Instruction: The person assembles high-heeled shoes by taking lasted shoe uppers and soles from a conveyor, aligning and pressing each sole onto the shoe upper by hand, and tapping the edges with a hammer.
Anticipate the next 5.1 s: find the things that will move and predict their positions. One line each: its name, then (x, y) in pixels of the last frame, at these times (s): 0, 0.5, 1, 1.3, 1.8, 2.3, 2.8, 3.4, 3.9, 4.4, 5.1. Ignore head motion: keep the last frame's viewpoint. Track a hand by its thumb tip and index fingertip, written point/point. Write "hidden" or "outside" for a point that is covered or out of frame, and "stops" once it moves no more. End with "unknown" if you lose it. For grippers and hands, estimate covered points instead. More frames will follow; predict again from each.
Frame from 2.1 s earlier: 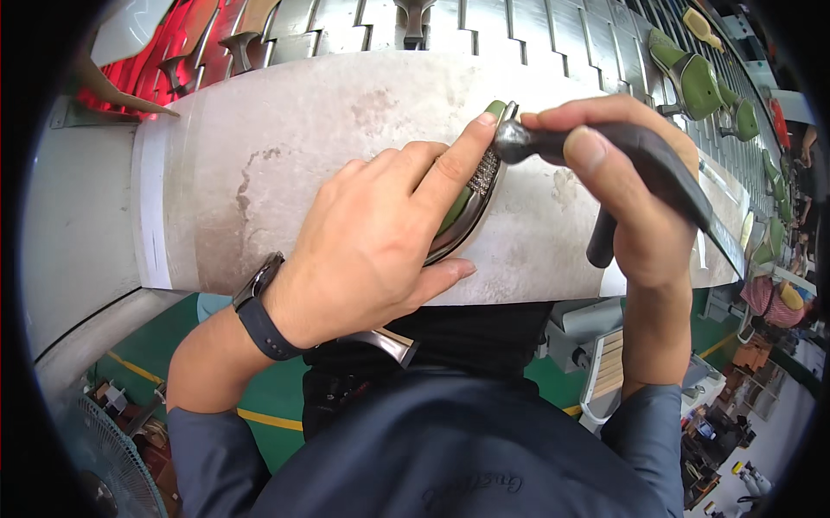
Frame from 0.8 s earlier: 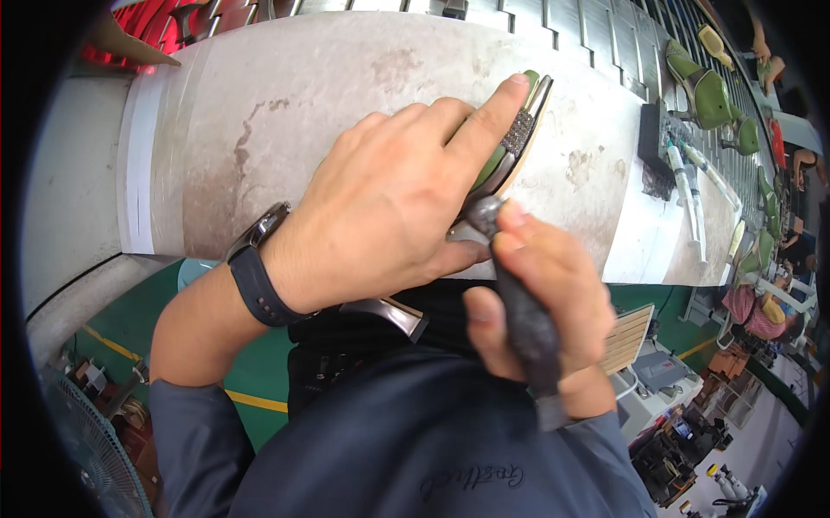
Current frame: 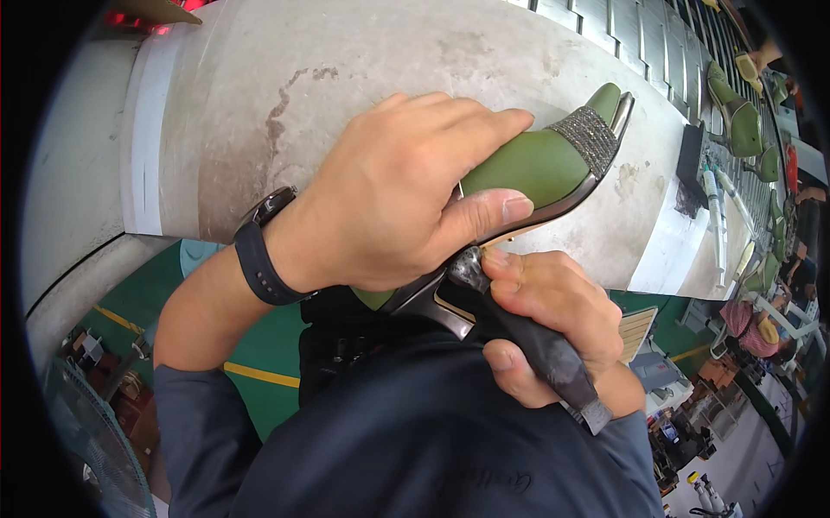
dark metal cobbler's hammer: (538, 343) (610, 237) (705, 444) (732, 437) (596, 299) (609, 343) (572, 379) (630, 242) (629, 157) (627, 131) (565, 410)
silver high-heeled shoe on green last: (499, 201) (486, 210) (686, 368) (637, 385) (466, 252) (447, 214) (436, 195) (440, 190) (441, 188) (438, 188) (435, 200)
left hand: (505, 197)/(525, 116) (587, 167)/(538, 82) (674, 352)/(792, 299) (657, 348)/(777, 345) (512, 329)/(523, 301) (497, 292)/(492, 273) (475, 285)/(495, 291) (489, 295)/(505, 301) (493, 315)/(512, 306) (484, 288)/(498, 282) (477, 273)/(492, 267)
right hand: (480, 329)/(505, 278) (595, 234)/(571, 211) outside/(737, 453) unknown

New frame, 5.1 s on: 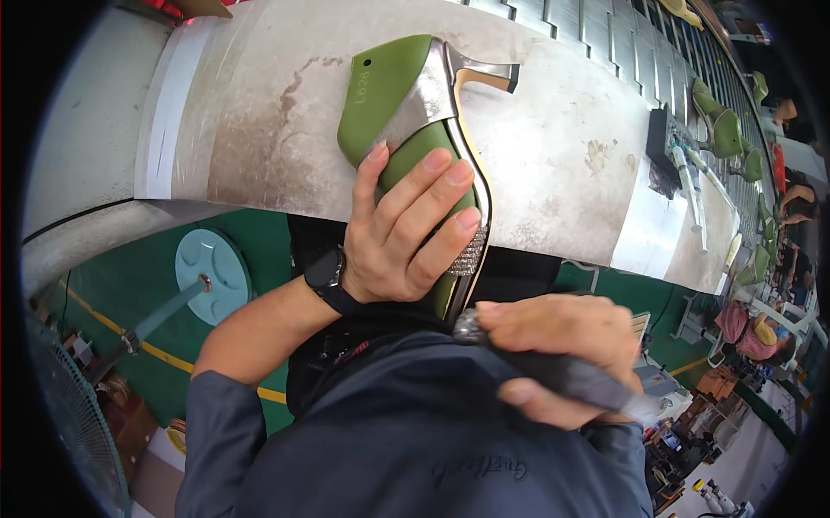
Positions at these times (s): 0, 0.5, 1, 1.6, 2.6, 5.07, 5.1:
dark metal cobbler's hammer: (558, 373) (631, 231) (595, 173) (645, 187) stops
silver high-heeled shoe on green last: (421, 155) (412, 154) (430, 157) (584, 31) (638, 19) stops
silver shoe upper on green last: hidden hidden hidden hidden outside (332, 78) (332, 78)
tan sole with silver heel: outside outside outside outside outside (513, 74) (513, 74)
left hand: (460, 230)/(472, 212) (452, 218)/(464, 198) (470, 265)/(420, 178) (398, 9)/(390, 1) outside (454, 286)/(461, 257) (453, 287)/(459, 256)
right hand: (503, 381)/(510, 333) (606, 219)/(601, 173) (584, 130)/(589, 102) (671, 100)/(624, 50) (515, 27)/(532, 13) (360, 304)/(334, 261) (359, 305)/(334, 261)

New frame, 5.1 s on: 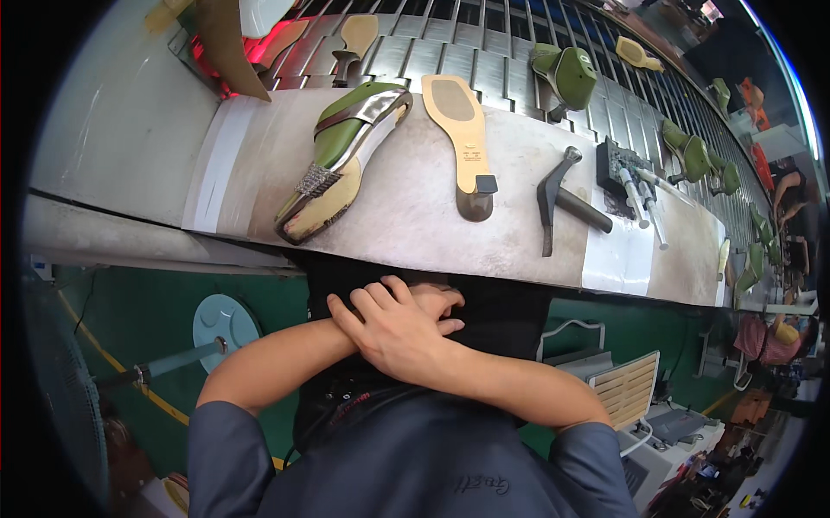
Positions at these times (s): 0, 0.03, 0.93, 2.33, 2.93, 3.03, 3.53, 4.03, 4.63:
silver shoe upper on green last: (340, 155) (340, 155) (408, 192) (419, 173) (400, 173) (399, 174) (400, 175) (366, 184) (414, 175)
tan sole with silver heel: (463, 142) (463, 142) (470, 152) (510, 269) (427, 232) (428, 229) (427, 235) (404, 263) (479, 172)
left hand: (447, 331)/(452, 306) (446, 331)/(451, 306) (400, 281)/(404, 277) (414, 134)/(430, 71) (349, 214)/(433, 85) (360, 221)/(429, 92) (312, 198)/(434, 105) (343, 154)/(390, 146) (358, 15)/(436, 23)
right hand: (361, 332)/(340, 292) (360, 333)/(341, 292) (481, 161)/(483, 193) (495, 309)/(472, 277) (435, 254)/(396, 250) (435, 250)/(396, 246) (431, 255)/(393, 254) (392, 284)/(376, 293) (493, 135)/(444, 140)

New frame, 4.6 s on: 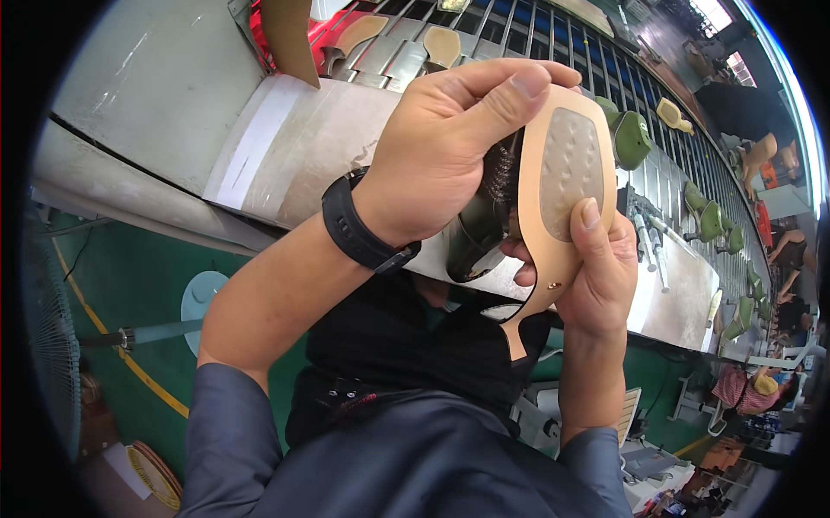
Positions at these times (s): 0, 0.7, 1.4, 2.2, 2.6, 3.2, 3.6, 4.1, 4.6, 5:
silver shoe upper on green last: (490, 201) (494, 199) (405, 218) (537, 212) (457, 235) (449, 224) (452, 231) (471, 232) stops
tan sole with silver heel: (558, 214) (509, 227) (374, 259) (543, 245) (463, 241) (471, 244) (467, 250) (501, 238) stops
left hand: (537, 58)/(576, 84) (478, 126)/(514, 114) (382, 174)/(357, 149) (395, 140)/(454, 159) (408, 97)/(453, 146) (403, 128)/(486, 175) (411, 137)/(490, 177) (515, 135)/(515, 142) (518, 134)/(520, 151) (517, 131)/(512, 151)
right hand: (587, 189)/(536, 180) (546, 262)/(503, 257) (404, 279)/(431, 281) (654, 201)/(639, 179) (520, 288)/(540, 245) (487, 250)/(498, 217) (477, 224)/(488, 201) (509, 174)/(522, 160) (484, 183)/(496, 189) (474, 195)/(491, 183)

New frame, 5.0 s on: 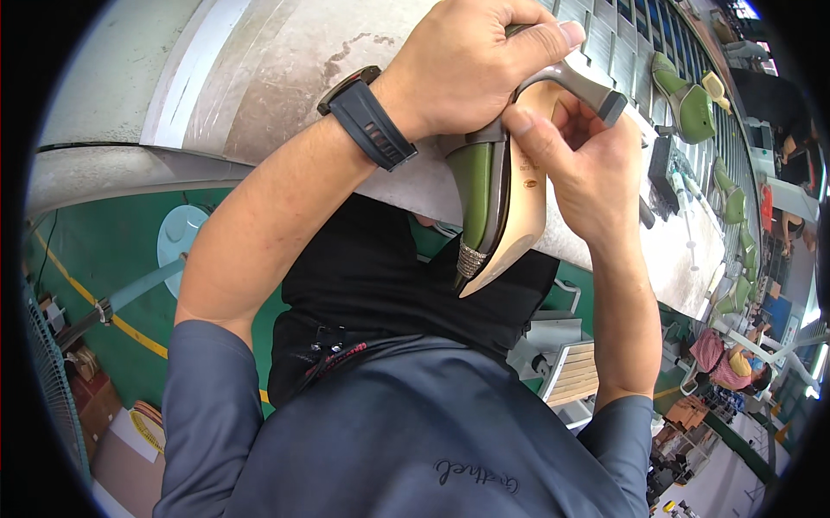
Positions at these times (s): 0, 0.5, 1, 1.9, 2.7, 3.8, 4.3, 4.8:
dark metal cobbler's hammer: (645, 207) (645, 207) (645, 207) (645, 207) (669, 227) (655, 214) (677, 153) (648, 233)
silver shoe upper on green last: (482, 168) (451, 116) (477, 139) (489, 138) (529, 150) (520, 149) (533, 152) (535, 161)
tan sole with silver heel: (525, 179) (489, 135) (466, 191) (472, 198) (539, 185) (529, 182) (540, 181) (537, 189)
left hand: (580, 34)/(560, 60) (432, 96)/(408, 26) (433, 214)/(471, 146) (463, 222)/(479, 154) (533, 196)/(597, 107) (570, 131)/(551, 127) (542, 205)/(564, 102) (537, 189)/(554, 107)
right hand: (499, 112)/(522, 98) (476, 157)/(516, 108) (489, 185)/(515, 108) (513, 208)/(528, 146) (628, 207)/(643, 179) (622, 209)/(637, 172) (653, 140)/(647, 124) (595, 215)/(633, 171)

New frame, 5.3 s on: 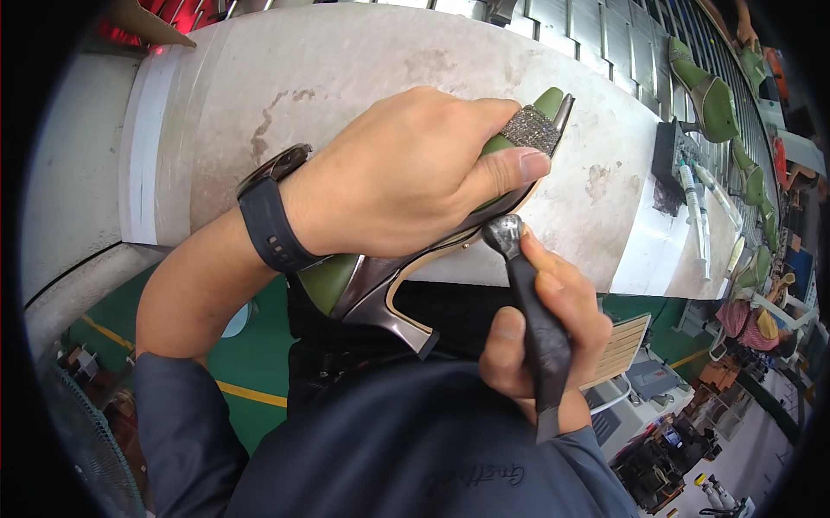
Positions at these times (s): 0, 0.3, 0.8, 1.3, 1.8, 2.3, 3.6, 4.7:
dark metal cobbler's hammer: (538, 324) (492, 359) (495, 359) (666, 321) (639, 167) outside (571, 349) (501, 136)
silver shoe upper on green last: (447, 207) (447, 210) (439, 212) (443, 202) (481, 142) (542, 328) (337, 206) (346, 182)
tan sole with silver heel: (464, 238) (459, 247) (449, 243) (458, 247) (530, 175) (669, 328) (401, 194) (404, 166)
left hand: (530, 158)/(512, 137) (530, 166)/(513, 129) (533, 160)/(474, 160) (528, 197)/(506, 123) (533, 188)/(524, 21) (618, 321)/(782, 219) (440, 285)/(383, 236) (427, 281)/(385, 256)
right hand: (494, 302)/(550, 270) (430, 324)/(476, 291) (447, 314)/(484, 290) (611, 268)/(636, 231) (615, 112)/(606, 105) outside/(723, 471) (531, 297)/(544, 236) (482, 160)/(463, 128)

